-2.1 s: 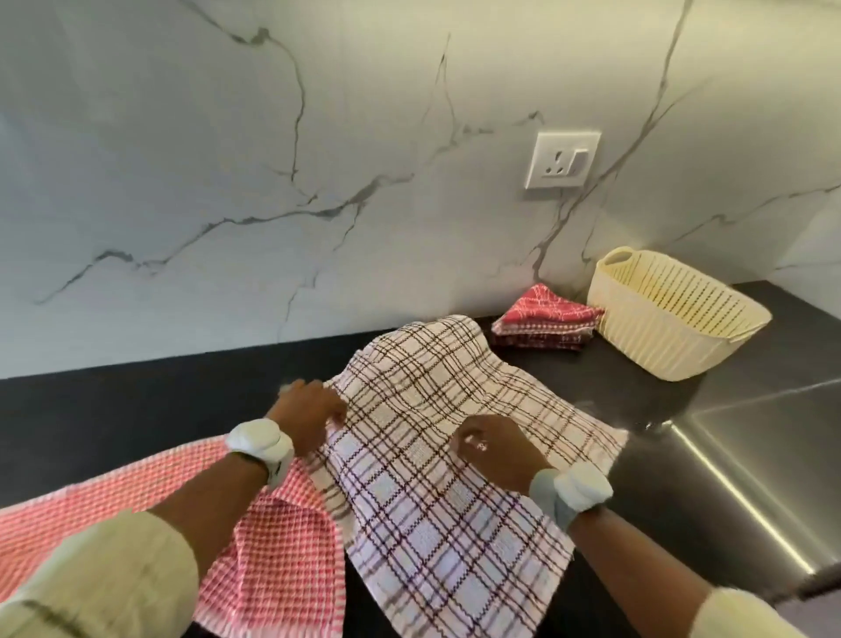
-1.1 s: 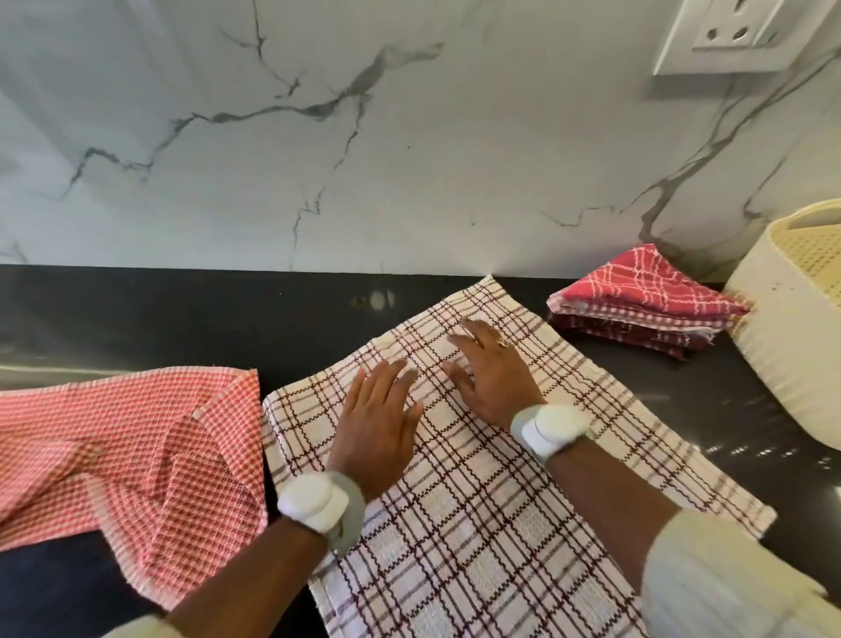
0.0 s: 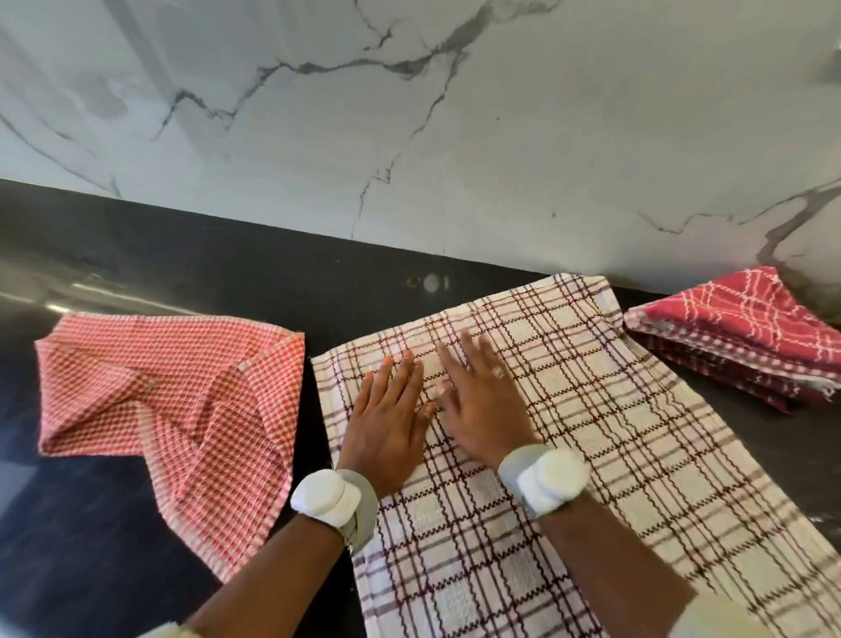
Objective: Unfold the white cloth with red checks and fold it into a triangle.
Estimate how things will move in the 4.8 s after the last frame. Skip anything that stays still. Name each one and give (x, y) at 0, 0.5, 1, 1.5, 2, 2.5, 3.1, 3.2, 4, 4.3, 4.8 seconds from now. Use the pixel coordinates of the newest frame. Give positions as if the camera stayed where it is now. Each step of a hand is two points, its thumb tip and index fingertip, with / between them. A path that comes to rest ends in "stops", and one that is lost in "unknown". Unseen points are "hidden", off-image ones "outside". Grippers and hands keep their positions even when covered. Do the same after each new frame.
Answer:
white cloth with dark red checks: (552, 506) (551, 490) (558, 498) (567, 501) (560, 498) (543, 550) (534, 631) (533, 631) outside (578, 637) (589, 544)
left hand: (430, 404)/(417, 357) (476, 384)/(467, 340) (526, 411)/(512, 358) (553, 435)/(547, 383) (476, 538)/(476, 471) (467, 579)/(475, 507) outside outside outside (545, 509)/(514, 516) (571, 373)/(573, 373)
right hand: (442, 384)/(448, 340) (473, 414)/(492, 370) (646, 468)/(685, 427) (748, 538)/(801, 495) (492, 588)/(520, 517) outside/(508, 603) outside outside outside (695, 560)/(694, 582) (702, 424)/(695, 437)

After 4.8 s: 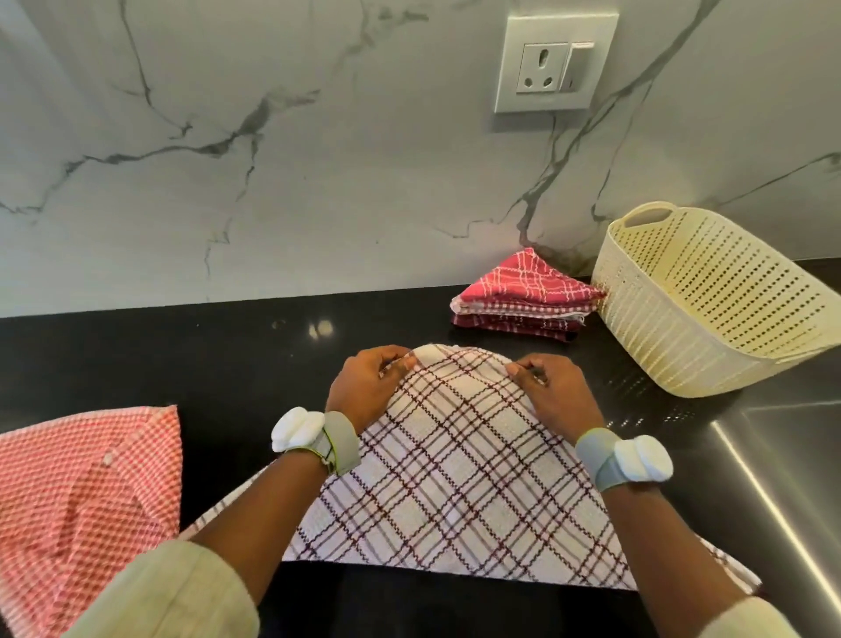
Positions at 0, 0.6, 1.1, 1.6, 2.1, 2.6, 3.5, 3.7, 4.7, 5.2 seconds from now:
white cloth with dark red checks: (460, 480) (452, 482) (458, 451) (462, 445) (456, 443) (426, 447) (345, 466) (357, 462) (450, 447) (458, 440)
left hand: (412, 356)/(416, 356) (447, 390)/(448, 358) (456, 385)/(428, 343) (424, 442)/(406, 397) (387, 467)/(362, 414) (580, 477)/(580, 437) (229, 519)/(218, 488) (225, 536)/(191, 521) (427, 457)/(407, 407) (433, 460)/(409, 408)
right hand: (507, 363)/(508, 374) (455, 418)/(475, 387) (530, 450)/(562, 403) (441, 450)/(444, 403) (431, 453)/(441, 412) (647, 465)/(661, 460) (369, 473)/(359, 457) (368, 502)/(369, 443) (453, 489)/(454, 432) (524, 424)/(544, 377)

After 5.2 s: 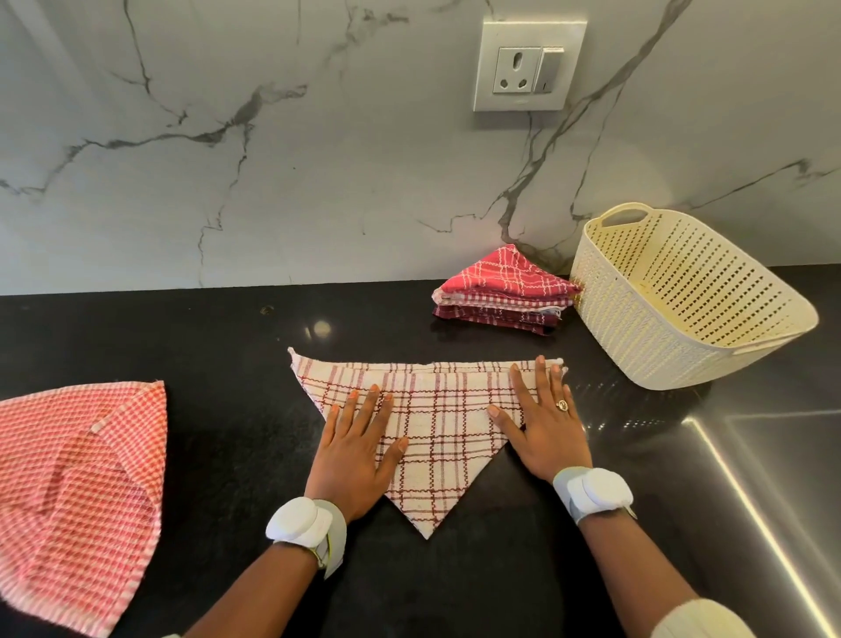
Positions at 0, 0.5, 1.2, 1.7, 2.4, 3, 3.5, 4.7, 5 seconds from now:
white cloth with dark red checks: (431, 421) (431, 422) (429, 427) (428, 413) (410, 379) (399, 386) (410, 394) (405, 385) (376, 398)
left hand: (404, 438)/(385, 389) (405, 438)/(385, 389) (402, 437)/(384, 390) (402, 430)/(383, 385) (392, 431)/(391, 398) (393, 405)/(393, 400) (413, 388)/(419, 354) (392, 444)/(394, 414) (392, 447)/(403, 422)
right hand: (495, 408)/(517, 365) (495, 409)/(522, 366) (504, 431)/(519, 407) (494, 392)/(507, 383) (396, 414)/(391, 391) (429, 410)/(428, 378) (432, 402)/(453, 366) (433, 335)/(425, 322) (402, 421)/(387, 389)

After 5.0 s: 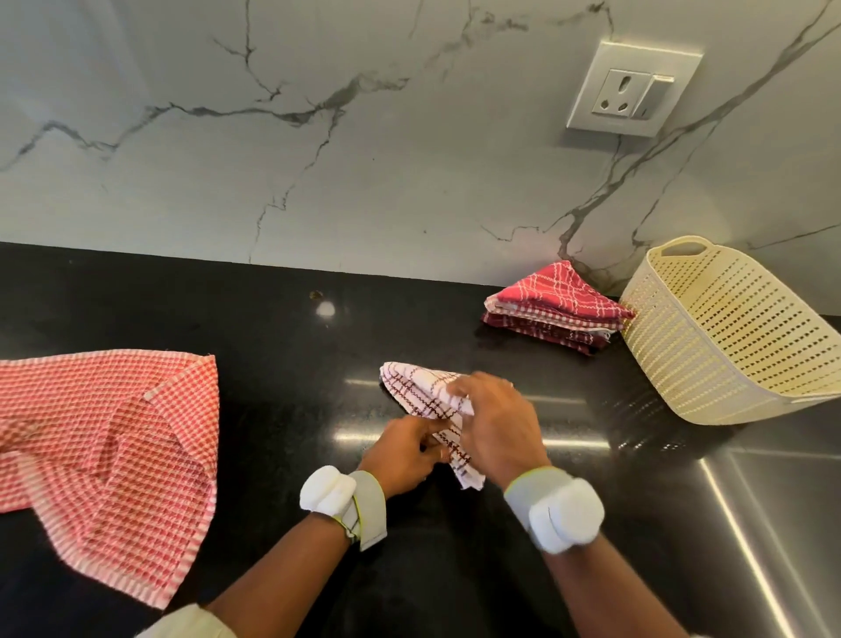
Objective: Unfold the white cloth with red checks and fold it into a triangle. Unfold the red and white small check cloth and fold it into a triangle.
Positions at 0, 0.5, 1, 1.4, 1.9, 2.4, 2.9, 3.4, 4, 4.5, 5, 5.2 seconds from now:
white cloth with dark red checks: (434, 401) (462, 411) (469, 412) (469, 428) (510, 414) (543, 343) (580, 273) (587, 276) (569, 283) stops
red and white small check cloth: (108, 450) (108, 450) (108, 450) (108, 450) (108, 450) (108, 450) (108, 450) (108, 450) (108, 450) (82, 445) (336, 444) (395, 445)
left hand: (445, 451)/(455, 426) (449, 427)/(451, 397) (466, 429)/(454, 389) (456, 410)/(430, 394) (509, 405)/(506, 388) (540, 309)/(529, 305) (561, 247)/(556, 238) (575, 269)/(573, 253) (449, 361)/(448, 337) (299, 426)/(256, 401) (382, 433)/(379, 414) (380, 463)/(375, 429)
right hand: (462, 428)/(451, 394) (483, 461)/(461, 433) (498, 481)/(503, 437) (504, 484)/(515, 443) (498, 424)/(515, 379) (571, 359)/(579, 339) (611, 284)/(627, 268) (594, 295)/(603, 273) (487, 351)/(485, 320) (366, 432)/(377, 392) (464, 441)/(458, 407) (520, 426)/(522, 393)

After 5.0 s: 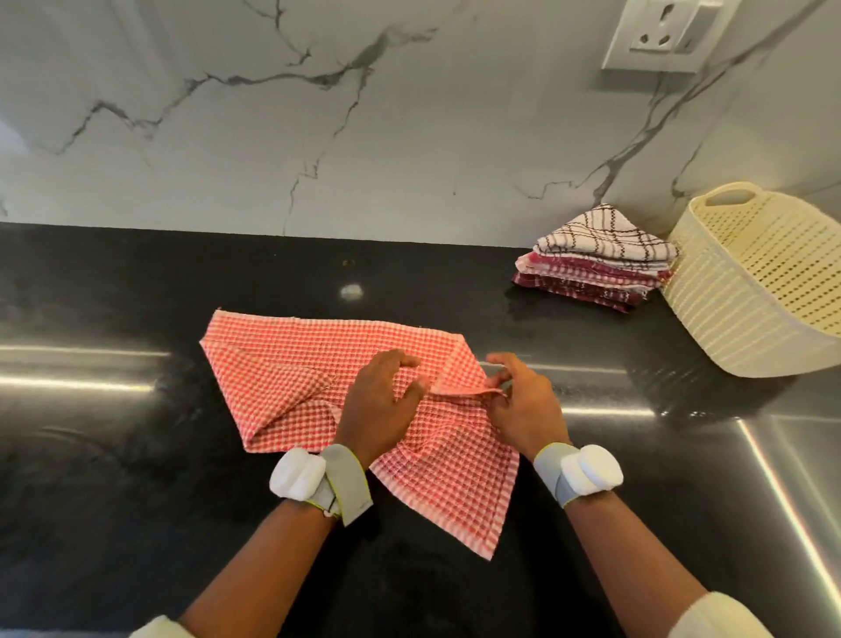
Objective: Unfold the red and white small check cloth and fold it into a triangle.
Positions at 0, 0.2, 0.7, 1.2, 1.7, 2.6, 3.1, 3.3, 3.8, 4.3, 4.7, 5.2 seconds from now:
red and white small check cloth: (374, 401) (429, 401) (447, 392) (461, 386) (457, 388) (452, 378) (457, 375) (457, 375) (459, 382) (466, 390) (454, 395) (433, 429)
left hand: (419, 385)/(416, 368) (419, 412)/(412, 383) (363, 401)/(367, 384) (307, 403)/(307, 379) (426, 371)/(416, 334) (435, 353)/(415, 315) (432, 351)/(415, 314) (432, 351)/(415, 314) (395, 372)/(379, 330) (440, 398)/(437, 356) (405, 428)/(389, 381) (441, 460)/(433, 457)
right hand: (499, 393)/(492, 361) (555, 376)/(556, 344) (437, 397)/(454, 358) (454, 416)/(486, 342) (459, 359)/(490, 313) (514, 375)/(556, 335) (455, 375)/(475, 332) (489, 376)/(514, 335) (524, 386)/(559, 346) (445, 415)/(469, 366) (464, 437)/(487, 378) (394, 382)/(408, 345)

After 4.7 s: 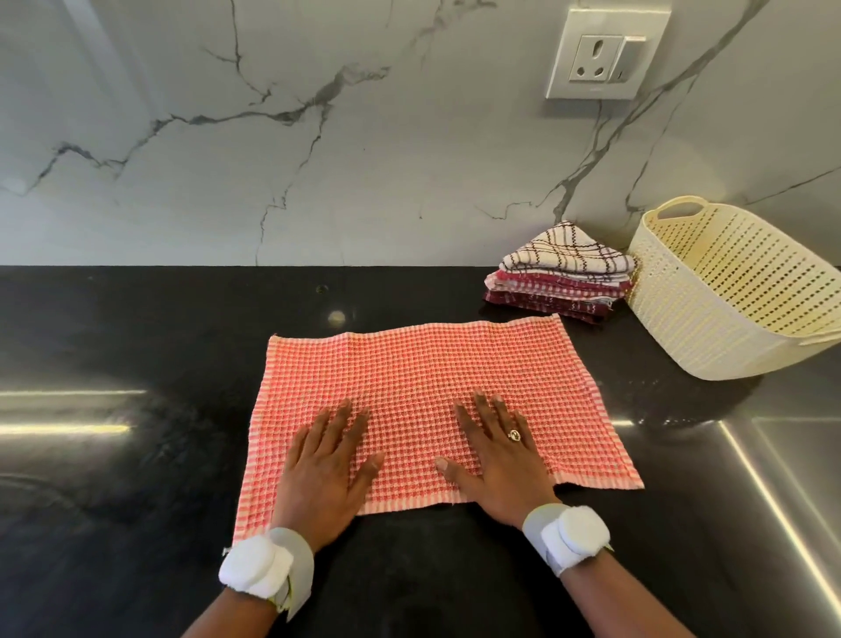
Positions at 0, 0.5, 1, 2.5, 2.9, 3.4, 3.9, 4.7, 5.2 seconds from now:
red and white small check cloth: (423, 414) (407, 449) (394, 450) (440, 195) (422, 368) (431, 380) (438, 445) (434, 441) (435, 435)
left hand: (380, 452)/(363, 404) (415, 482)/(409, 480) (336, 435)/(300, 413) (338, 257)/(304, 206) (347, 406)/(333, 397) (352, 404)/(352, 394) (354, 406)/(343, 410) (387, 379)/(376, 370) (394, 364)/(388, 361)
right hand: (440, 457)/(462, 396) (368, 405)/(382, 367) (411, 426)/(422, 379) (541, 239)/(547, 239) (493, 411)/(504, 413) (528, 407)/(524, 411) (518, 403)/(538, 416) (497, 368)/(502, 360) (496, 355)/(506, 359)

